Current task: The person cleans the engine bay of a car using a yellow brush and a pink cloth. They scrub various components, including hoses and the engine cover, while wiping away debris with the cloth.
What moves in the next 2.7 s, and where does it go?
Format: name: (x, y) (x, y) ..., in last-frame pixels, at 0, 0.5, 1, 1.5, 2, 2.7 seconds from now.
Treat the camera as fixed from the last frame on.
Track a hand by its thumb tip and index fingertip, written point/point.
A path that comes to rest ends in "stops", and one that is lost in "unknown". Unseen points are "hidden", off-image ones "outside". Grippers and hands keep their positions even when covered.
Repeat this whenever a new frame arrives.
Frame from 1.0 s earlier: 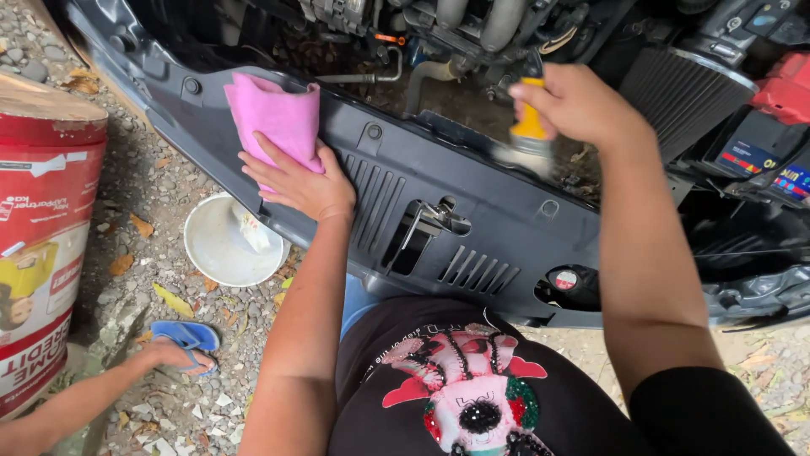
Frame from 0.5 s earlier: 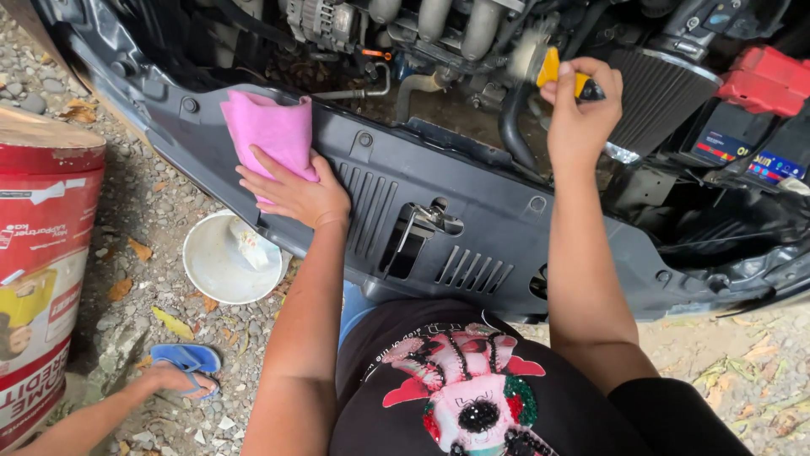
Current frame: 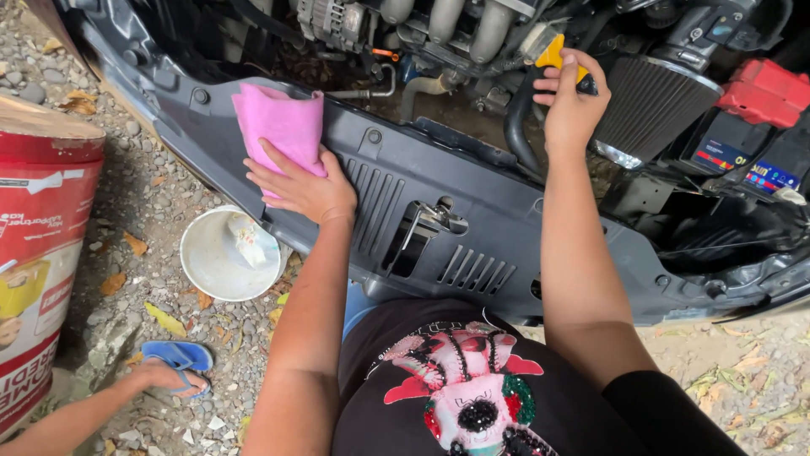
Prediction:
yellow-handled paintbrush: (552, 52) (557, 46) (553, 51) (548, 55) (574, 31) (583, 17)
right hand: (571, 57)/(560, 53) (554, 67)/(544, 60) (561, 59)/(554, 53) (548, 78)/(539, 70) (590, 48)/(583, 36) (590, 38)/(589, 19)

